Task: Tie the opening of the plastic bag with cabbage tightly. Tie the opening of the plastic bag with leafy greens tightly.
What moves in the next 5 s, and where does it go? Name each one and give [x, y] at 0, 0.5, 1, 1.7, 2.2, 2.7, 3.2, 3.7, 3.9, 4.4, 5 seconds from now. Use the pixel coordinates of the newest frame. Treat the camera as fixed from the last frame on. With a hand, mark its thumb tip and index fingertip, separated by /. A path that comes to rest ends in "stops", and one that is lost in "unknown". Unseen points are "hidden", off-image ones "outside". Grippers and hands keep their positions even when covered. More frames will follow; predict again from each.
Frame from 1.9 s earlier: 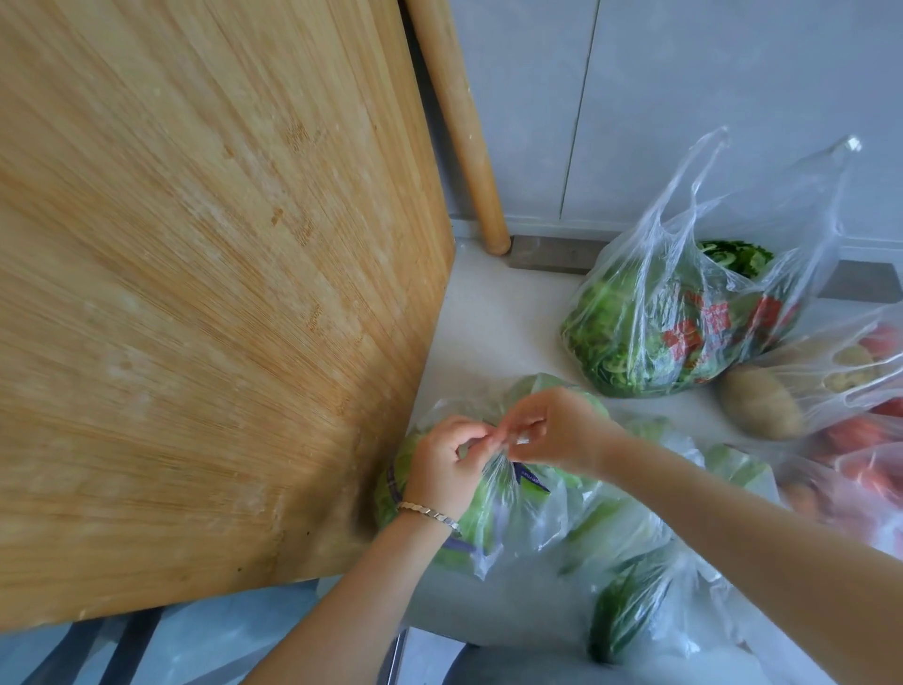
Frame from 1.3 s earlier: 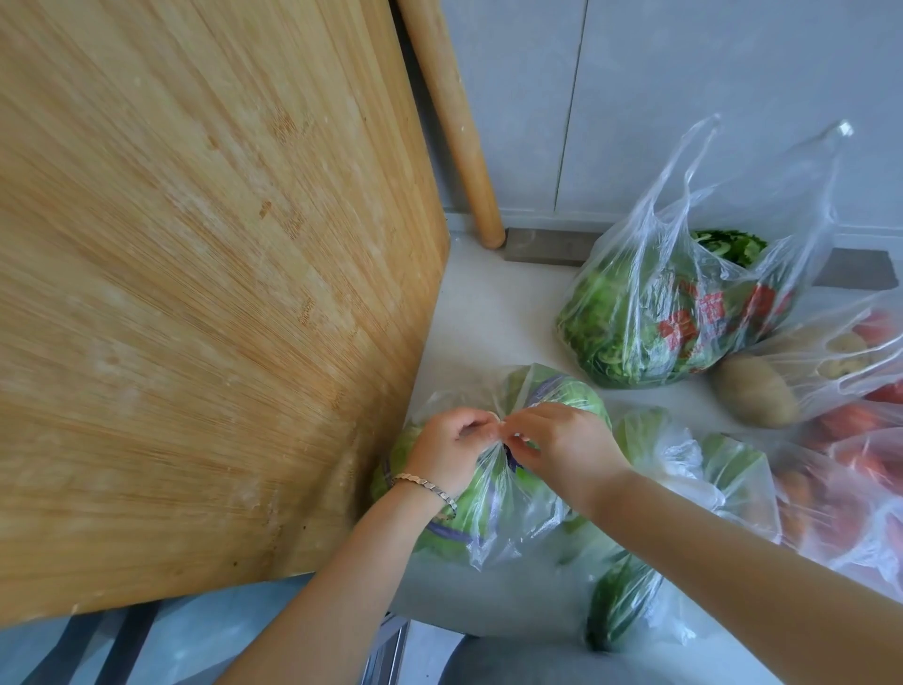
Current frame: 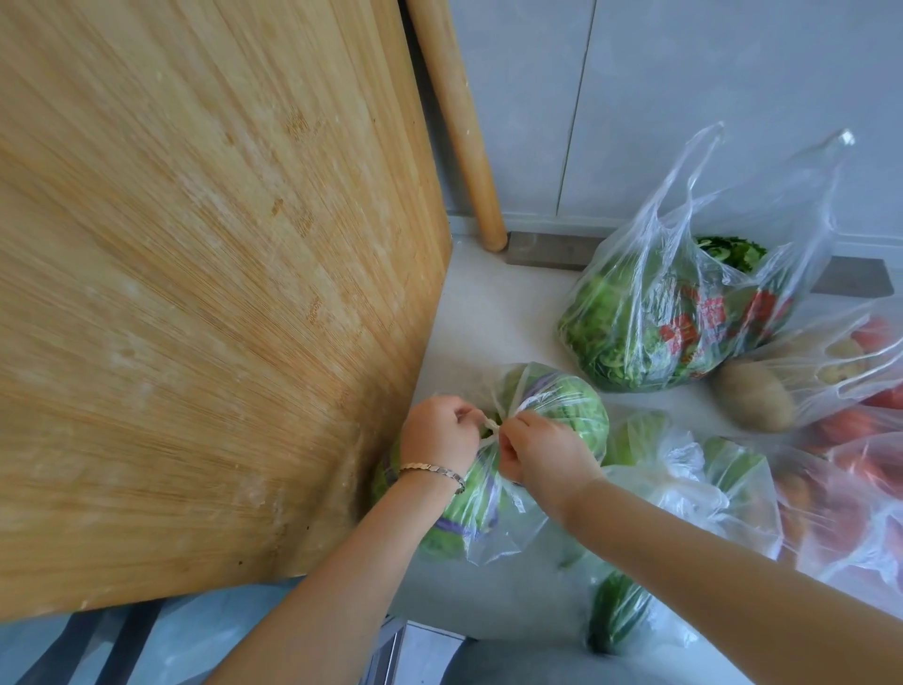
plastic bag of cabbages: [490, 469] [510, 448] stops
plastic bag of leafy greens: [674, 306] [674, 306] [674, 306] [684, 288] [662, 313] [681, 316] [649, 336] [630, 335] [627, 336] [631, 333] [610, 334]
left hand: [472, 406]/[475, 414] [520, 342]/[525, 352] [702, 189]/[652, 144] [617, 129]/[635, 158] [624, 197]/[625, 209] [644, 205]/[691, 170] [688, 259]/[681, 234] [676, 267]/[670, 265] [686, 278]/[669, 283] [656, 257]/[652, 259] [554, 266]/[548, 286]
right hand: [526, 480]/[522, 466] [577, 382]/[566, 380] [796, 216]/[840, 155] [853, 111]/[857, 182] [854, 199]/[837, 257] [850, 178]/[821, 204] [682, 237]/[688, 225] [680, 263]/[677, 262] [708, 246]/[699, 263] [665, 280]/[671, 248] [735, 295]/[707, 315]

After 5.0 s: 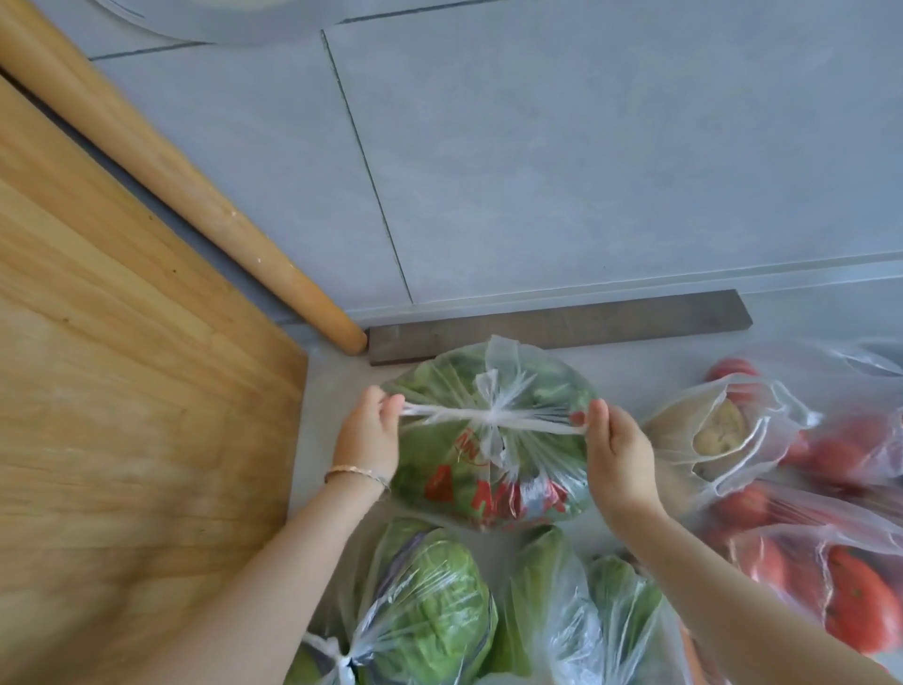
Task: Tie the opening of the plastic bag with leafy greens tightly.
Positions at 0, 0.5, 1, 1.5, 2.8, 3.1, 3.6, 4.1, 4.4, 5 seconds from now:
left hand: [399, 393]/[397, 420] [476, 432]/[472, 434] [381, 332]/[386, 356] [422, 369]/[439, 380] [494, 364]/[506, 354] [490, 367]/[483, 385] [456, 426]/[450, 431] [494, 424]/[489, 425] [484, 425]/[477, 433] [495, 441]/[481, 461]
right hand: [593, 400]/[571, 425] [490, 441]/[512, 463] [547, 356]/[542, 398] [559, 378]/[546, 390] [462, 443]/[480, 472] [471, 426]/[487, 478] [489, 410]/[478, 431] [503, 408]/[491, 428] [475, 425]/[493, 410] [488, 459]/[490, 460]

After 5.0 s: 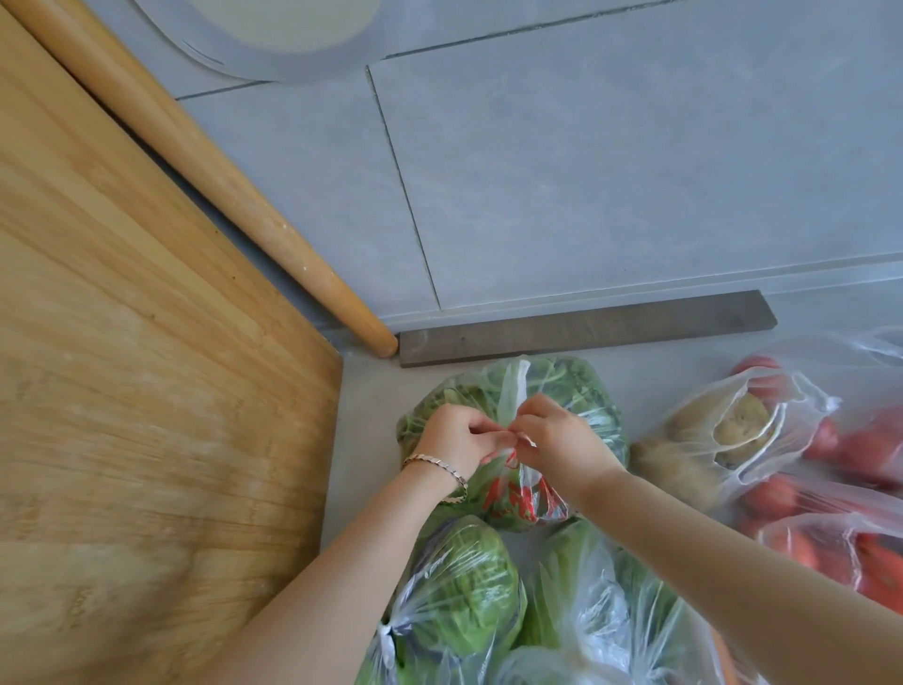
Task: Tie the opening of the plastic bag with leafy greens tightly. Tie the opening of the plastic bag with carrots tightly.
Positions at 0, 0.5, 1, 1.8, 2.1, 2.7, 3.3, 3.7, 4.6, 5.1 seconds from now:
plastic bag of carrots: [731, 657] [731, 657] [731, 657] [731, 657] [731, 657] [731, 657] outside outside outside [767, 681]
left hand: [522, 431]/[509, 449] [506, 435]/[509, 435] [518, 430]/[512, 432] [503, 427]/[502, 441] [498, 428]/[495, 441] [505, 410]/[519, 387] outside outside outside [580, 540]/[593, 580]
right hand: [515, 450]/[517, 451] [512, 456]/[511, 451] [534, 459]/[524, 449] [534, 465]/[538, 460] [533, 462]/[536, 460] [534, 443]/[524, 398] [865, 668]/[867, 622] outside outside outside

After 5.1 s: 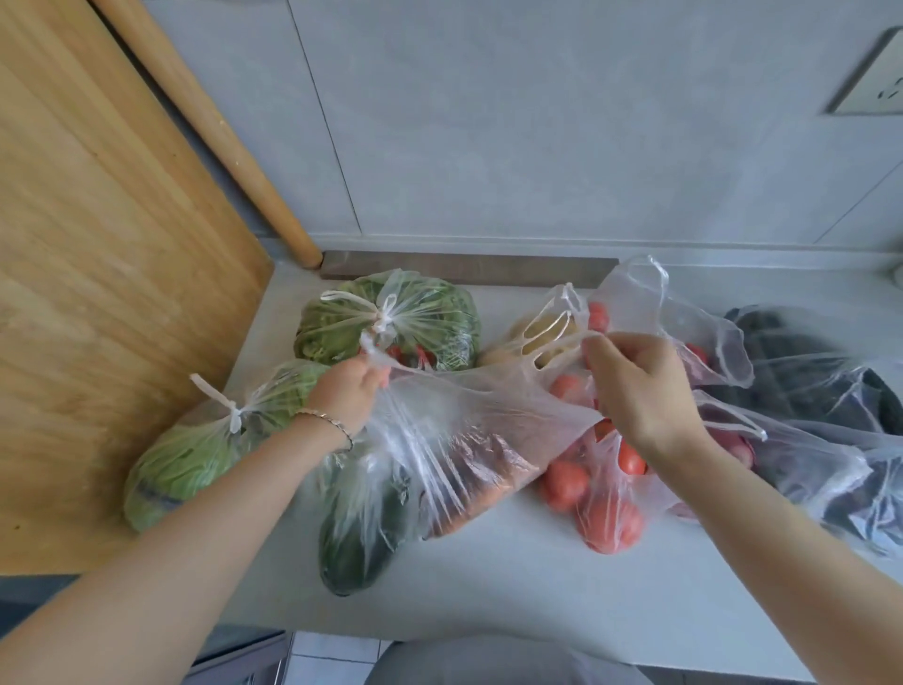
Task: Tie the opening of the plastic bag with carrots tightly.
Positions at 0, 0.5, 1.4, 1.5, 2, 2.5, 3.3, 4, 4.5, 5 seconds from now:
plastic bag of carrots: [477, 452] [492, 454] [489, 476] [488, 475] [481, 478] [491, 471] [490, 475] [482, 487] [475, 487] [480, 492]
left hand: [381, 358]/[386, 387] [440, 355]/[474, 365] [505, 397]/[497, 387] [510, 402]/[509, 401] [496, 393]/[486, 403] [474, 387]/[465, 408] [463, 379]/[467, 402] [509, 404]/[507, 407] [477, 383]/[484, 393] [507, 424]/[498, 412]
right hand: [586, 340]/[596, 387] [568, 336]/[563, 361] [504, 406]/[493, 421] [510, 394]/[494, 419] [503, 417]/[485, 420] [546, 373]/[522, 406] [539, 383]/[516, 398] [505, 434]/[497, 449] [484, 439]/[487, 464] [490, 432]/[486, 461]

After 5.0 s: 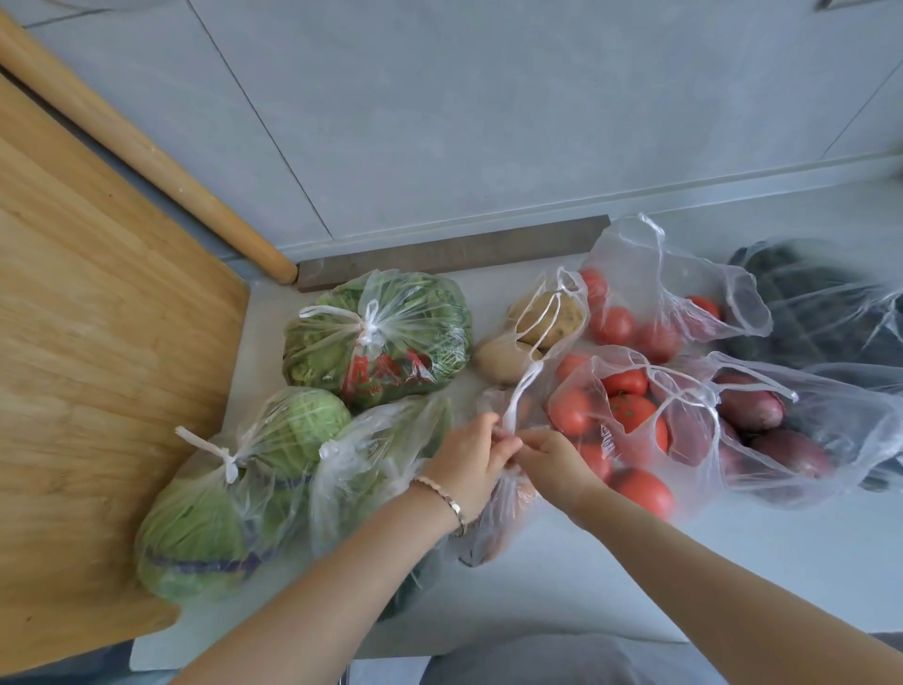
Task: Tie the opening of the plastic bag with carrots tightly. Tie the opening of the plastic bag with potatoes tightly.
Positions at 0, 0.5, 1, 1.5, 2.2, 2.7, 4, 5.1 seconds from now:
plastic bag of carrots: [498, 494] [501, 489] [498, 488] [499, 486] [496, 488] [494, 489] [504, 473] [504, 473]
plastic bag of potatoes: [531, 333] [531, 333] [531, 333] [531, 333] [531, 333] [531, 333] [525, 318] [512, 331]
left hand: [512, 425]/[502, 411] [501, 443]/[500, 453] [504, 446]/[502, 453] [502, 443]/[495, 447] [500, 457]/[502, 470] [482, 441]/[481, 460] [460, 280]/[454, 299] [508, 301]/[518, 288]
right hand: [497, 435]/[497, 467] [502, 436]/[502, 448] [506, 459]/[489, 451] [503, 450]/[494, 443] [505, 471]/[509, 473] [509, 483]/[523, 486] [560, 260]/[570, 292] [512, 294]/[504, 289]

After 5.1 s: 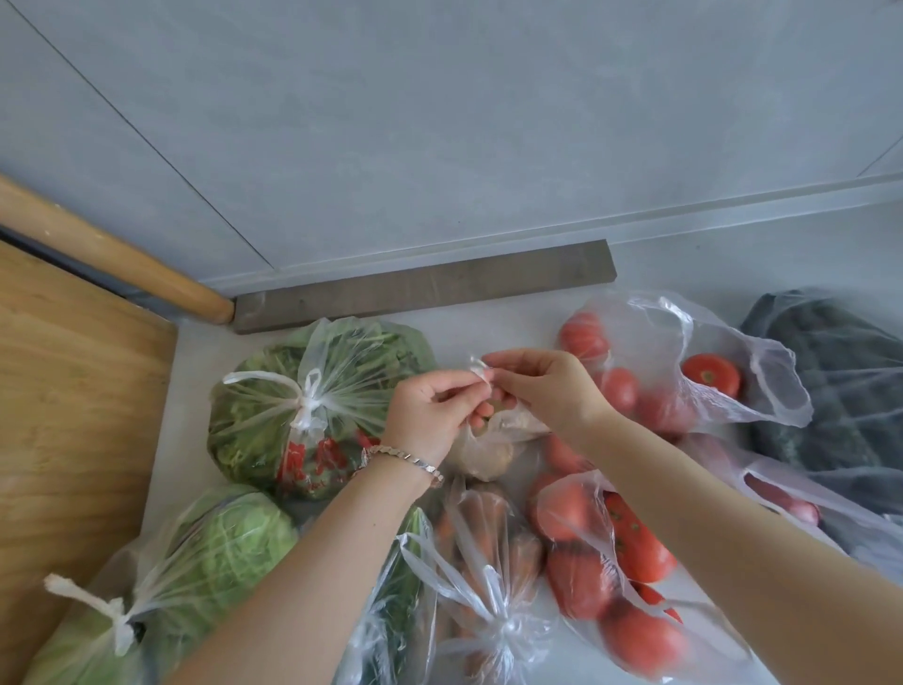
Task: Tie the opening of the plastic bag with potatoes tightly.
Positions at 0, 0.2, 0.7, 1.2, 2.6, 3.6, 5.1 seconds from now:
left hand: [484, 390]/[496, 380] [492, 399]/[466, 381] [510, 402]/[482, 427] [485, 394]/[480, 398] [512, 385]/[510, 370] [491, 356]/[491, 350] [500, 395]/[499, 391]
right hand: [489, 373]/[480, 365] [493, 390]/[480, 390] [517, 365]/[517, 383] [501, 424]/[482, 405] [506, 343]/[503, 353] [491, 380]/[484, 392] [506, 404]/[496, 395]

